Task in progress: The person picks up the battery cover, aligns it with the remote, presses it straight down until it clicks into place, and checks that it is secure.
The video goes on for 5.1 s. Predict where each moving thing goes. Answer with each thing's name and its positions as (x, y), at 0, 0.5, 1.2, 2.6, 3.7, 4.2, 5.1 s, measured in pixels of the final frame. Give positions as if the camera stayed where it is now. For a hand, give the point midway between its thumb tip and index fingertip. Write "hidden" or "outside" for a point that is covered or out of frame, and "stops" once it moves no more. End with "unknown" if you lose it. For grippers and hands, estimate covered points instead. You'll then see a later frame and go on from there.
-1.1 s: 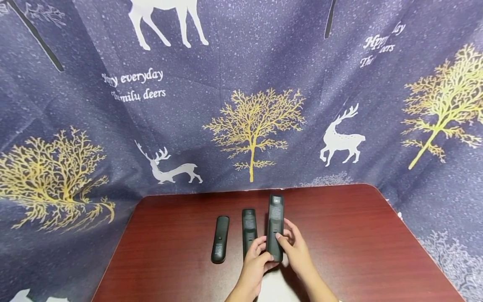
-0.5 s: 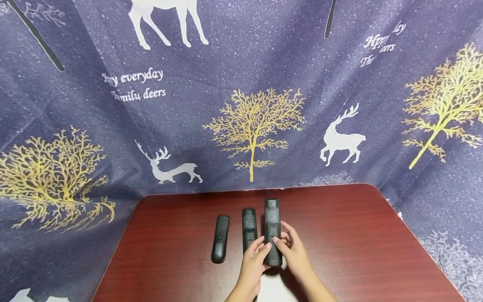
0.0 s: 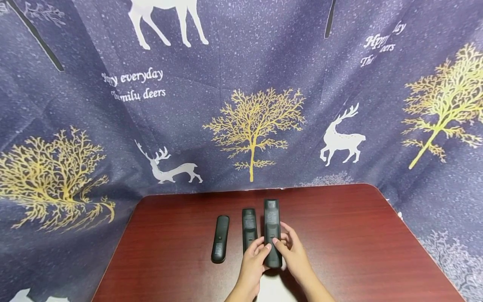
left hand: (267, 241) (268, 241) (268, 242) (268, 243) (271, 248) (274, 250) (278, 252)
right hand: (276, 232) (276, 232) (276, 232) (280, 231) (283, 232) stops

